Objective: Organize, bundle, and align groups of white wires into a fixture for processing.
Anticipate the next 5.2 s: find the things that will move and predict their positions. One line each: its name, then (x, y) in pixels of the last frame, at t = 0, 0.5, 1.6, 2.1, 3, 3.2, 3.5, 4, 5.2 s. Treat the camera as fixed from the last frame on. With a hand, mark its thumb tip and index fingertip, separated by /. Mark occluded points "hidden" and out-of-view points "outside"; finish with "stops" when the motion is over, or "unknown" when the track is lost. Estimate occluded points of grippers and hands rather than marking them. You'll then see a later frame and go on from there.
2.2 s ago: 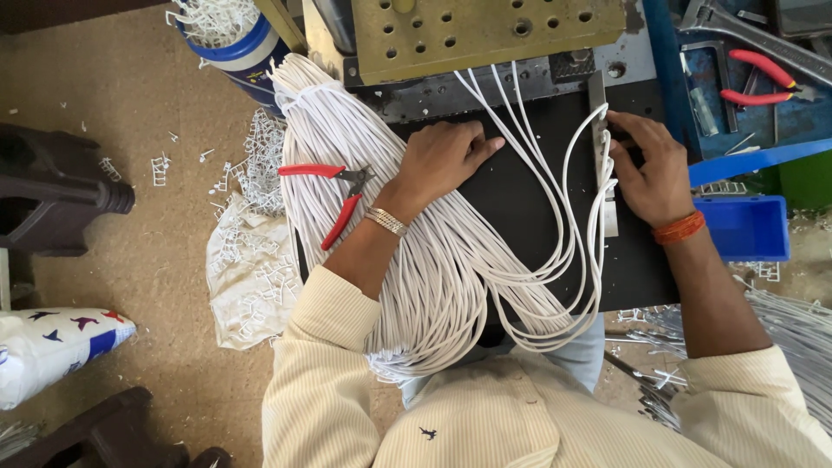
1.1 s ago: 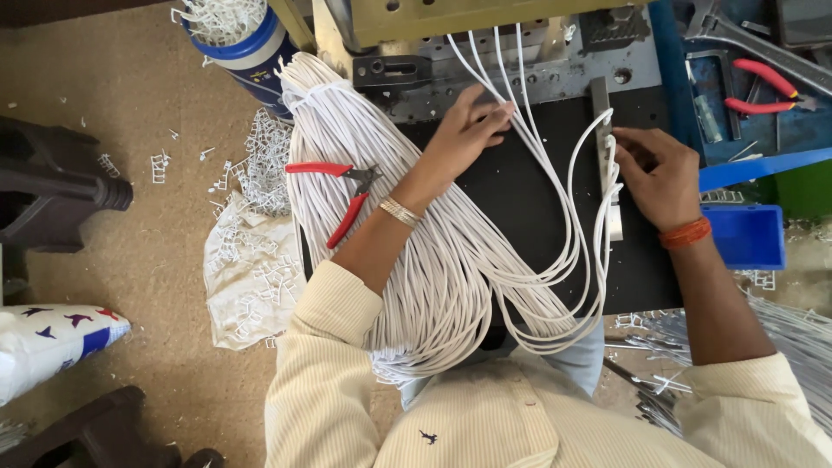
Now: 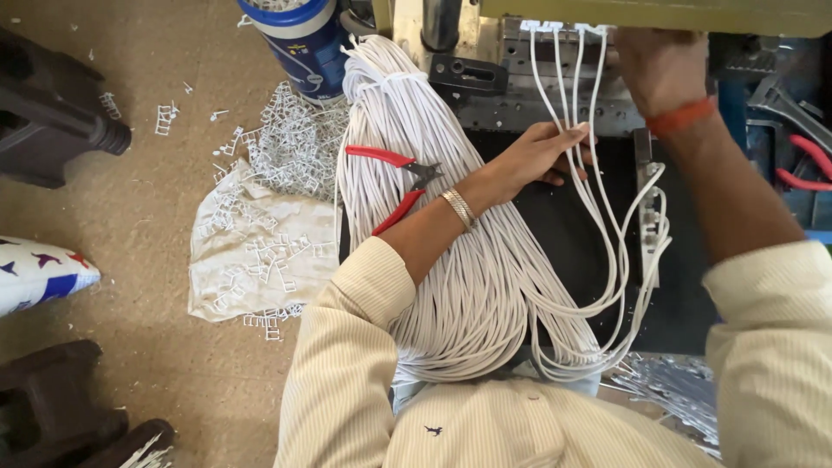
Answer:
slotted metal fixture bar: (646, 208) (646, 208) (646, 208) (646, 208) (646, 208) (646, 208) (639, 194) (677, 167) hidden
slotted metal fixture bar: hidden hidden hidden hidden (697, 185) (700, 214) (695, 214) (703, 197) (703, 197)
group of four white cables: (605, 227) (603, 233) (602, 216) (610, 230) (339, 361) hidden hidden hidden hidden
group of four white cables: (641, 289) (641, 289) (641, 289) (641, 289) (641, 289) (641, 289) (630, 303) (654, 308) (616, 203)
left hand: (583, 122)/(587, 149) (583, 127)/(583, 151) (579, 116)/(582, 123) (587, 125)/(597, 128) (303, 376)/(322, 350) (394, 363)/(413, 335) (609, 264)/(596, 216) (666, 315)/(664, 286) (587, 49)/(577, 14)
right hand: (629, 40)/(628, 33) (675, 161)/(688, 141) unknown

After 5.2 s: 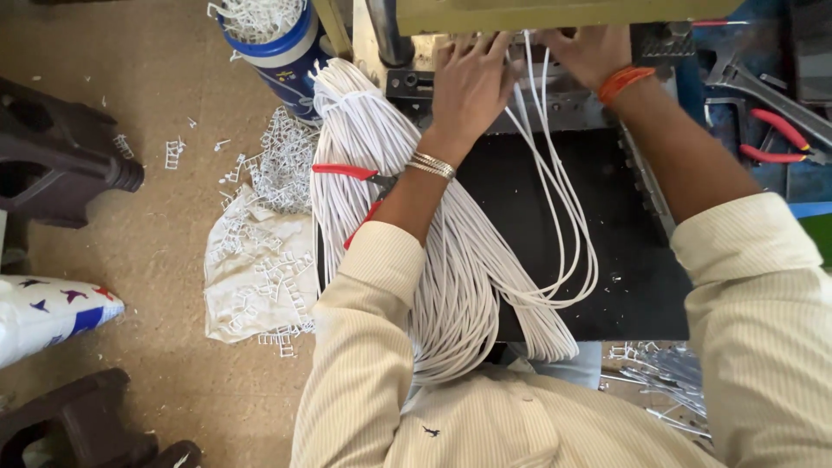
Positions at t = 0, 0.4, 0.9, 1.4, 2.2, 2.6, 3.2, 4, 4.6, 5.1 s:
slotted metal fixture bar: (646, 189) hidden hidden hidden (645, 183) (653, 188) (656, 192) (659, 197) (643, 214) (643, 220)
group of four white cables: (567, 202) (561, 204) (567, 206) (565, 203) (592, 231) (600, 234) stops
left hand: (518, 60)/(505, 29) (501, 62)/(492, 26) (491, 59)/(484, 50) (499, 57)/(491, 41) (542, 70)/(544, 30) (546, 82)/(555, 42) (465, 7)/(466, 13) (516, 18)/(517, 28) (533, 408)/(526, 370) (543, 379)/(533, 368)
right hand: (537, 29)/(548, 20) (518, 37)/(538, 19) (534, 21)/(545, 19) unknown

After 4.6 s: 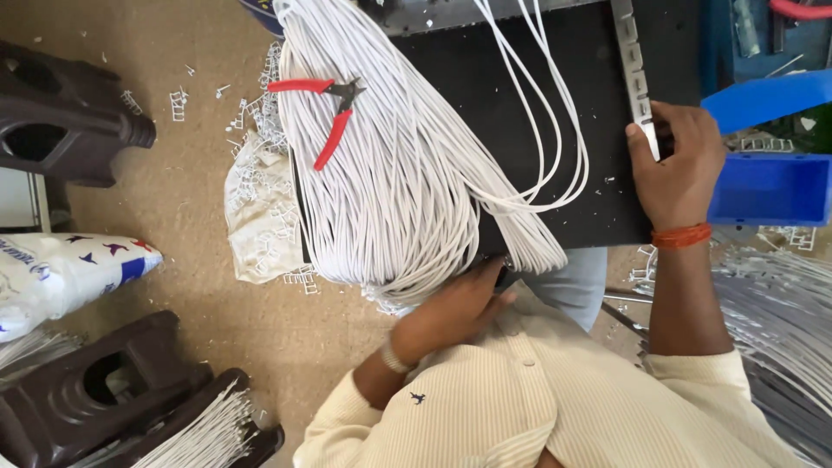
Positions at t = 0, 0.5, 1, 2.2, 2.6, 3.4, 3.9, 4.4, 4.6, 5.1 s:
slotted metal fixture bar: (633, 72) (632, 78) (635, 75) (653, 58) stops
small bunch of white USB cables: hidden (506, 250) (505, 256) (658, 213) (666, 211) (668, 200) (660, 226) (638, 165) (634, 172) (638, 177)
left hand: (514, 303)/(509, 268) (526, 275)/(518, 267) (519, 282)/(516, 275) (622, 235)/(607, 235) (636, 159)/(628, 155) (640, 147)/(652, 154) (514, 129)/(527, 116) (524, 312)/(513, 307) (520, 289)/(513, 280) (531, 269)/(521, 271)
right hand: (635, 134)/(653, 115) (632, 136)/(650, 116) (639, 136)/(659, 113) (766, 149)/(701, 134) (752, 132)/(708, 136) (754, 128)/(703, 133) (766, 146)/(714, 177) (753, 27)/(700, 53) (731, 38)/(683, 66) (718, 45)/(665, 63)

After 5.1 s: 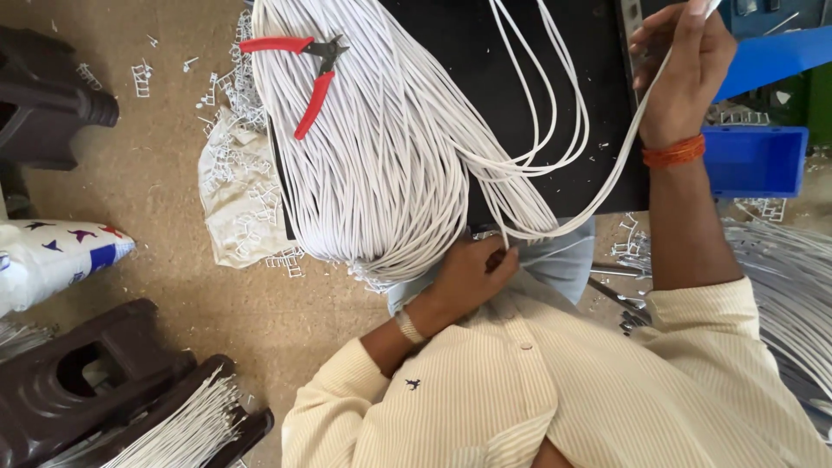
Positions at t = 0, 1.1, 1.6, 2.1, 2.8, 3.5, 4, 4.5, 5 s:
slotted metal fixture bar: (633, 29) (633, 29) (633, 29) (633, 29) (633, 29) (633, 29) (633, 29) outside outside
small bunch of white USB cables: (624, 156) (625, 155) (625, 155) (628, 156) (630, 163) (636, 157) (636, 163) (618, 178) (614, 188)
single white USB cable: (502, 231) (479, 218) (542, 240) (541, 60) (547, 77) (459, 98) (406, 110) (401, 135) (397, 156)
left hand: (518, 254)/(507, 256) (514, 252)/(516, 231) (578, 290)/(612, 306) (457, 66)/(525, 26) (581, 185)/(599, 178) (641, 24)/outside outside unknown
right hand: (705, 13)/(650, 34) (703, 10)/(649, 34) (699, 5)/(647, 30) (684, 10)/(637, 48) (661, 21)/(647, 69) (699, 30)/(667, 14) (676, 66)/(642, 63) (658, 69)/(612, 88) (661, 66)/(614, 76)

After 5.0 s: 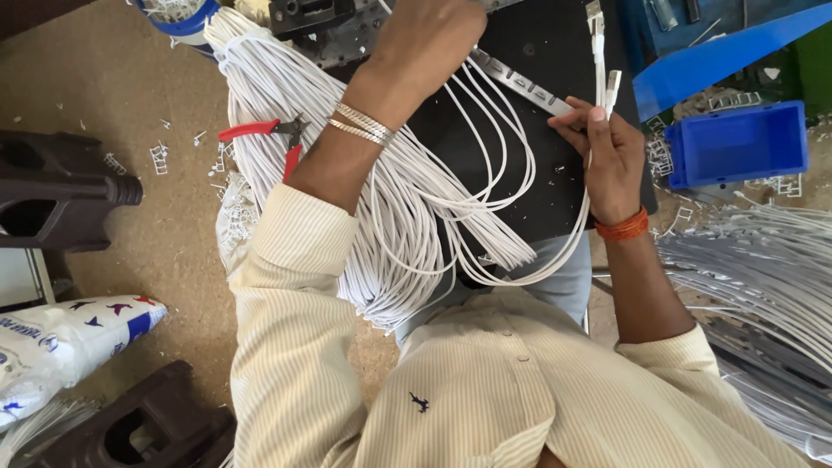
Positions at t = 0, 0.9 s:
slotted metal fixture bar: (516, 82) (535, 104)
left hand: (457, 28)/(454, 33) (538, 23)/(546, 17)
right hand: (601, 108)/(564, 117) (594, 110)/(568, 94)

